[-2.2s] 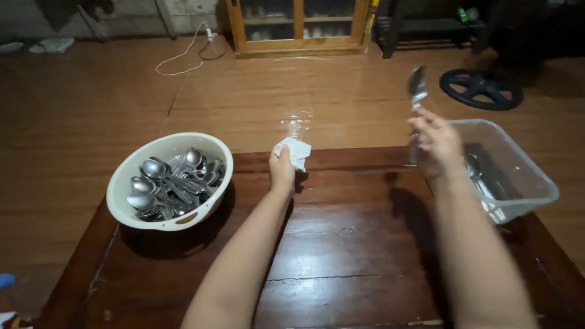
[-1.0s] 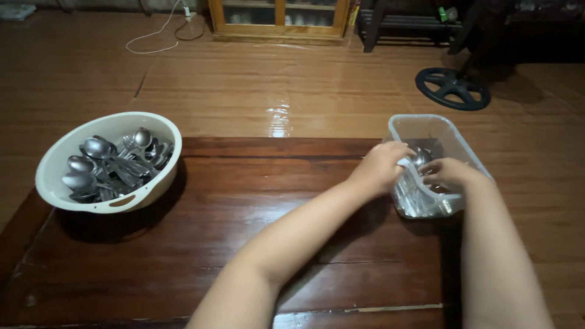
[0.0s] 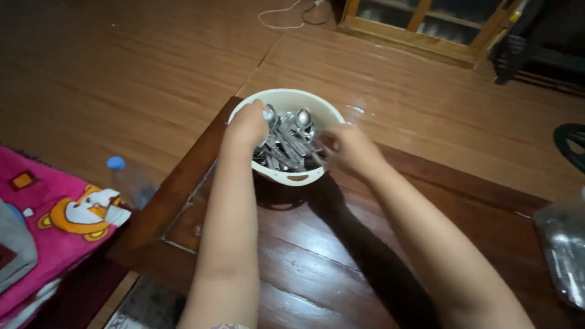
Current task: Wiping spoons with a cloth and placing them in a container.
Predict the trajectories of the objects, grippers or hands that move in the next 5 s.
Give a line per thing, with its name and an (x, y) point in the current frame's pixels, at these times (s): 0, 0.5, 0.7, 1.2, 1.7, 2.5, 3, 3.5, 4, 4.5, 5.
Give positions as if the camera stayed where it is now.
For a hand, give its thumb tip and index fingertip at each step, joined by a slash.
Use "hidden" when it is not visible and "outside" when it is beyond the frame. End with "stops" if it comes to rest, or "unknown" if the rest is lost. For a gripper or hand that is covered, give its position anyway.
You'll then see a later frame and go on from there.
white wiping cloth: (267, 114) (266, 113) (266, 114) (264, 109) (453, 139) (441, 162) (440, 170) (424, 151) (422, 169) (446, 172) (441, 161)
metal spoon: hidden hidden hidden (362, 105) (451, 172) (452, 178) (441, 178) (440, 175) (435, 174) (437, 183) (447, 179)
left hand: (259, 120)/(263, 116) (260, 119)/(266, 115) (260, 119)/(265, 114) (264, 113)/(265, 108) (464, 143)/(470, 128) (435, 164)/(441, 161) (444, 172)/(445, 169) (421, 160)/(434, 156) (425, 165)/(424, 158) (455, 175)/(458, 177) (441, 170)/(460, 159)
right hand: (325, 149)/(324, 143) (285, 145)/(293, 142) (293, 137)/(296, 136) (380, 112)/(395, 94) (475, 174)/(466, 169) (478, 182)/(463, 175) (463, 184)/(450, 177) (463, 183)/(452, 175) (466, 179)/(451, 174) (456, 187)/(446, 179) (471, 185)/(462, 177)

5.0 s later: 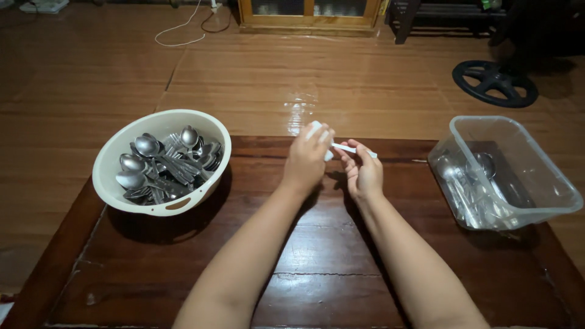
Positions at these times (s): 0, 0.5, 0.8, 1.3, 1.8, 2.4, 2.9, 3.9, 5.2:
white wiping cloth: (319, 135) (314, 142) (320, 143) (310, 130) (306, 131) (324, 142) (316, 151) (316, 156) (311, 138)
metal spoon: (341, 147) (337, 139) (324, 136) (317, 136) (315, 136) (317, 134) (319, 148) (362, 139) (322, 157)
left hand: (322, 144)/(334, 128) (326, 135)/(319, 133) (328, 147)/(328, 138) (300, 144)/(312, 122) (301, 140)/(308, 120) (318, 148)/(330, 132) (313, 144)/(319, 138) (315, 152)/(315, 139) (297, 144)/(309, 132)
right hand: (361, 146)/(353, 141) (365, 141)/(362, 139) (338, 145)/(331, 135) (342, 147)/(336, 141) (338, 149)/(334, 142) (341, 151)/(337, 142) (350, 164)/(334, 144) (360, 142)/(349, 138) (327, 164)/(320, 162)

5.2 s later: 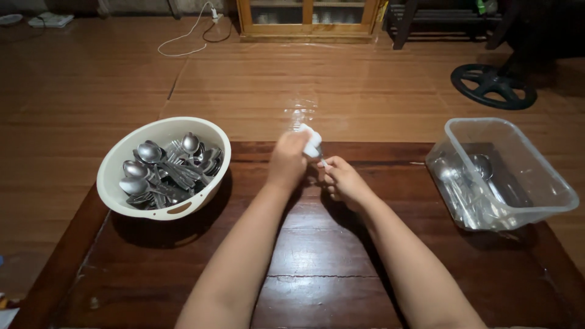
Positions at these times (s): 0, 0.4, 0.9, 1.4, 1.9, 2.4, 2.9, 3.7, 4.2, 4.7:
white wiping cloth: (311, 141) (320, 148) (296, 137) (295, 141) (454, 177) (486, 185) (221, 128) (177, 130) (148, 131) (234, 111)
metal spoon: (322, 160) (316, 155) (312, 155) (376, 122) (481, 168) hidden hidden hidden hidden hidden
metal spoon: hidden hidden hidden hidden hidden hidden hidden hidden (199, 130) (341, 146)
left hand: (297, 147)/(309, 135) (318, 147)/(313, 142) (313, 146)/(303, 131) (305, 138)/(296, 136) (449, 190)/(468, 171) (488, 187)/(491, 184) (228, 134)/(217, 128) (164, 146)/(159, 148) (157, 122)/(142, 125) (232, 115)/(224, 101)
right hand: (327, 167)/(320, 164) (323, 165)/(316, 163) (321, 165)/(313, 163) (387, 128)/(374, 126) (484, 183)/(487, 176) (498, 181)/(483, 157) (451, 129)/(451, 121) (187, 177)/(196, 170) (216, 132)/(214, 120) (370, 141)/(358, 138)

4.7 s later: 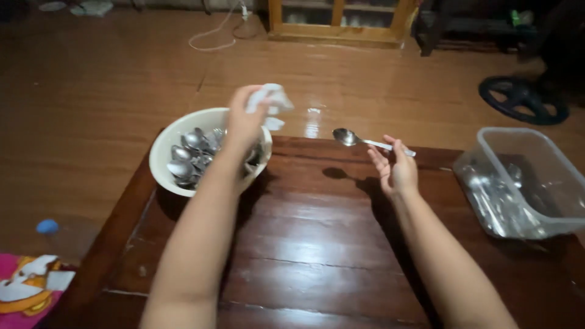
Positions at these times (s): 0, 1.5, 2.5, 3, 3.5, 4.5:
white wiping cloth: (270, 101) (348, 147) (338, 141) (364, 142) (349, 128) (359, 171)
metal spoon: (370, 143) (369, 144) (375, 145) (364, 138) (360, 139) (382, 149)
left hand: (267, 104)/(261, 89) (345, 139)/(347, 135) (338, 130)/(339, 130) (365, 146)/(369, 134) (340, 143)/(352, 127) (358, 163)/(358, 163)
right hand: (400, 139)/(388, 136) (393, 143)/(379, 143) (398, 146)/(394, 142) (372, 151)/(364, 143) (383, 148)/(377, 143) (400, 142)/(394, 137)

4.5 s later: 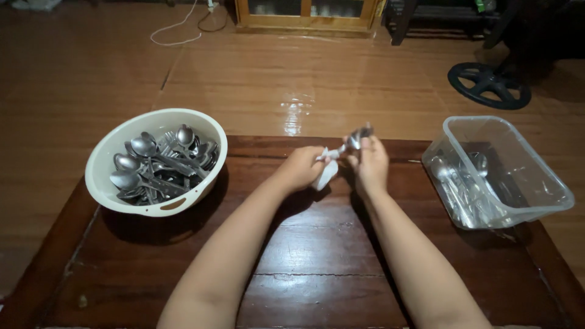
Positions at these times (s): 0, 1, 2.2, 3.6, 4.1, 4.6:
white wiping cloth: (326, 171) (390, 176) (186, 120) (271, 124) (327, 138) (328, 139)
metal spoon: (344, 148) (502, 153) hidden (491, 178) stops
left hand: (325, 163)/(325, 162) (396, 185)/(400, 166) (184, 121)/(198, 109) (265, 126)/(261, 105) (325, 148)/(331, 137) (324, 147)/(331, 138)
right hand: (365, 138)/(359, 133) (487, 169)/(493, 168) (442, 119)/(444, 107) (370, 137)/(362, 133) (356, 146)/(347, 142) (360, 144)/(350, 141)

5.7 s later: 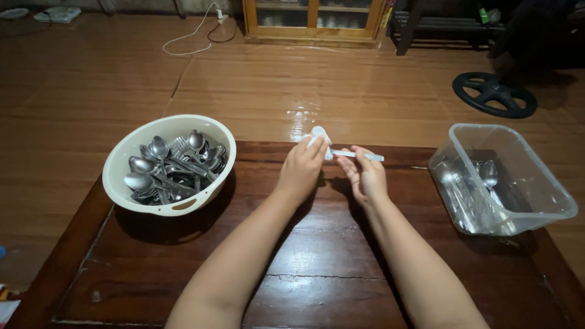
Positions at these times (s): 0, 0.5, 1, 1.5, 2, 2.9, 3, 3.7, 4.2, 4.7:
white wiping cloth: (321, 141) (317, 152) (325, 148) (307, 135) (291, 134) (325, 151) (312, 150) (314, 143) (319, 142) (326, 144)
metal spoon: (346, 153) (342, 147) (311, 138) (320, 145) (317, 147) (327, 155) (325, 152) (353, 150) (322, 163) (329, 161)
left hand: (322, 154)/(331, 142) (311, 145)/(313, 137) (326, 155)/(328, 150) (308, 146)/(313, 135) (298, 143)/(302, 135) (323, 152)/(328, 149) (311, 152)/(316, 148) (308, 152)/(307, 132) (314, 149)/(318, 138) (320, 147)/(321, 139)
right hand: (360, 151)/(355, 149) (365, 146)/(360, 145) (337, 153)/(335, 140) (350, 151)/(350, 141) (345, 157)/(349, 140) (344, 154)/(344, 158) (351, 151)/(351, 154) (352, 155)/(344, 148) (325, 167)/(317, 162) (331, 169)/(321, 162)

